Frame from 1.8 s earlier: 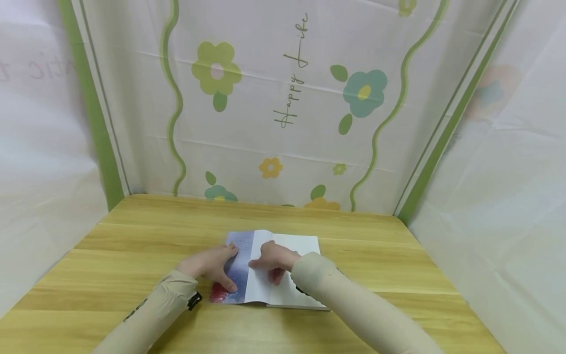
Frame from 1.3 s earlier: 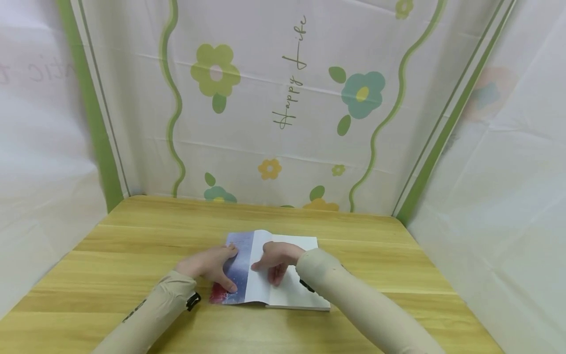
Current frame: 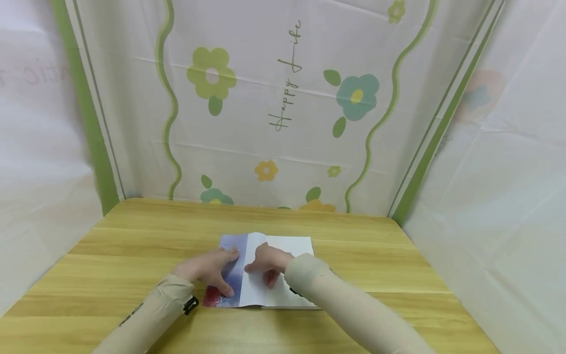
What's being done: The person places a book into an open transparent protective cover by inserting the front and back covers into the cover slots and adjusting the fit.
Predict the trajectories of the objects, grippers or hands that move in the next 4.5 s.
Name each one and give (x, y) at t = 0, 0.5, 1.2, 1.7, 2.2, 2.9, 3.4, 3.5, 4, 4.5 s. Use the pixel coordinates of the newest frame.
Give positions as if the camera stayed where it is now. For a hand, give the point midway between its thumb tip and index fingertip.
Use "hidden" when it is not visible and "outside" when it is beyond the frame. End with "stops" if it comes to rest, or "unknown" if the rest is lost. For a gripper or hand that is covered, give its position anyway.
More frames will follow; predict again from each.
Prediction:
right hand: (255, 264) (254, 272) (256, 277) (289, 254) (312, 260) (311, 258) (312, 258) (313, 258) (312, 259) (311, 263)

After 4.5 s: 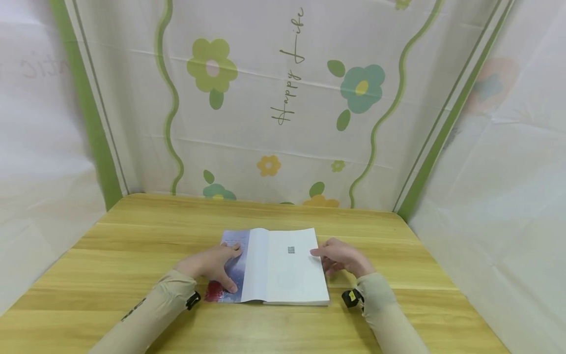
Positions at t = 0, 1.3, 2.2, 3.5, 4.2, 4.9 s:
left hand: (238, 273) (237, 273) (238, 270) (302, 230) (299, 234) (277, 225)
right hand: (314, 260) (308, 260) (311, 260) (313, 250) (300, 247) (313, 254)

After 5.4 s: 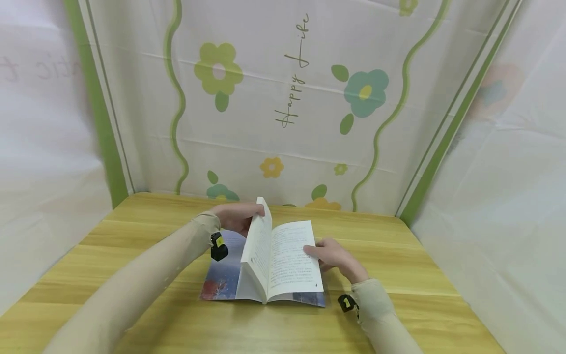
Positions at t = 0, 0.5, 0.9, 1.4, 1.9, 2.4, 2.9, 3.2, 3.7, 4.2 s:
left hand: (266, 221) (280, 221) (278, 224) (253, 223) (232, 233) (219, 241) (242, 240) (266, 241) (276, 250) (273, 249)
right hand: (304, 255) (291, 239) (282, 241) (305, 256) (307, 252) (307, 246) (302, 247) (298, 250) (291, 252) (285, 255)

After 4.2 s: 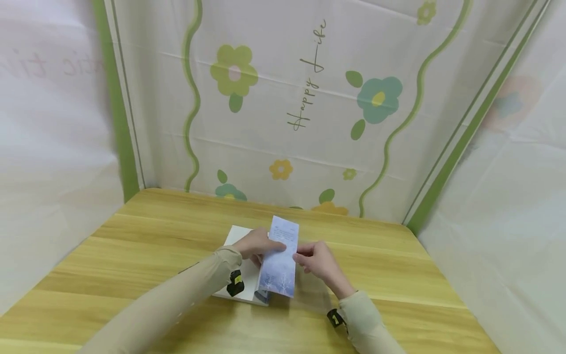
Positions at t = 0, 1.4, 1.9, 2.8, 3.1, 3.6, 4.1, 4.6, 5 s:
left hand: (281, 251) (279, 259) (279, 260) (283, 261) (282, 260) (286, 262) (284, 261) (282, 258) (279, 256)
right hand: (293, 257) (305, 279) stops

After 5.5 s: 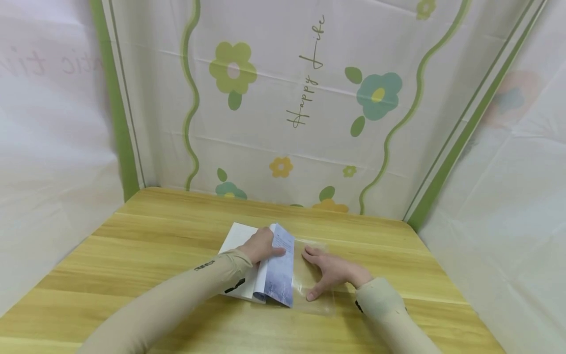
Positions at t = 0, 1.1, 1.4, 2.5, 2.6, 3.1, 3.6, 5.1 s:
left hand: (280, 250) (282, 254) (285, 256) (275, 264) stops
right hand: (304, 276) (304, 276) (304, 276) (317, 279) stops

